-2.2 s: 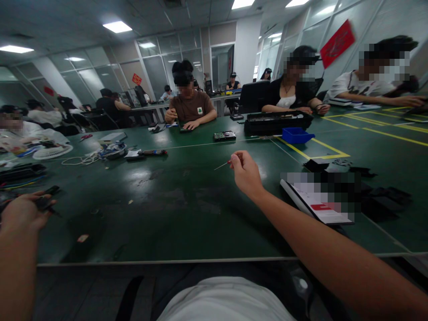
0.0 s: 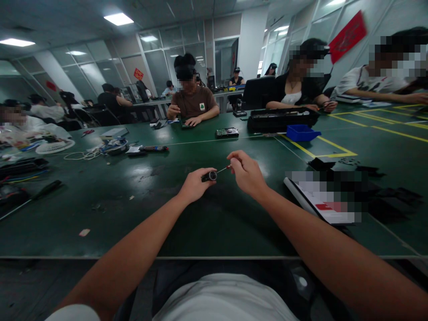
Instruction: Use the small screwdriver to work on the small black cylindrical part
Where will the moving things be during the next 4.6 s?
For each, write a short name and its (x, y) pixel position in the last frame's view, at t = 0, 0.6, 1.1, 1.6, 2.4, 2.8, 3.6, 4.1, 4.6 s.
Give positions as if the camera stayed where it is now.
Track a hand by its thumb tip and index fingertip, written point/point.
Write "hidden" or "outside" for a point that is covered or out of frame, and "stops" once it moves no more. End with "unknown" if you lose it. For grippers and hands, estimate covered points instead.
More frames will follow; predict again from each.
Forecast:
right hand: (232, 157)/(226, 160) (236, 151)/(234, 159) (233, 154)/(230, 158) (228, 160)/(226, 163) (229, 159)/(225, 155) (237, 152)/(235, 159) (229, 157)/(228, 161) stops

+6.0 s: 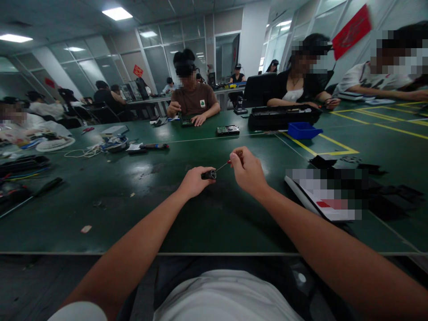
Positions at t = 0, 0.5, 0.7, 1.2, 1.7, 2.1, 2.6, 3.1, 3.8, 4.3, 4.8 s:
small black cylindrical part: (209, 175) (210, 176) (209, 175) (208, 175) (211, 172) (218, 175) (217, 180) (184, 161) (134, 162) (108, 165) (98, 168)
left hand: (213, 181)/(215, 170) (213, 181)/(216, 170) (213, 182)/(216, 170) (212, 180)/(213, 171) (215, 177)/(216, 169) (225, 183)/(227, 177) (222, 183)/(222, 181) (196, 161)/(196, 162) (135, 150)/(135, 151) (105, 161)/(107, 158) (95, 164)/(97, 159)

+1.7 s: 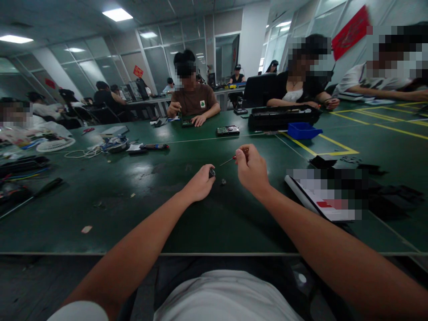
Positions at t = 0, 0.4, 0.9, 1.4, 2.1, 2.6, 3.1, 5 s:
small black cylindrical part: (211, 172) (218, 176) (217, 180) (185, 161) (134, 162) (108, 166) (99, 168) (70, 186)
left hand: (216, 177)/(216, 169) (225, 183)/(227, 178) (222, 184)/(222, 182) (196, 161)/(196, 162) (135, 150)/(135, 151) (106, 161)/(107, 158) (96, 165)/(98, 159) (75, 182)/(72, 175)

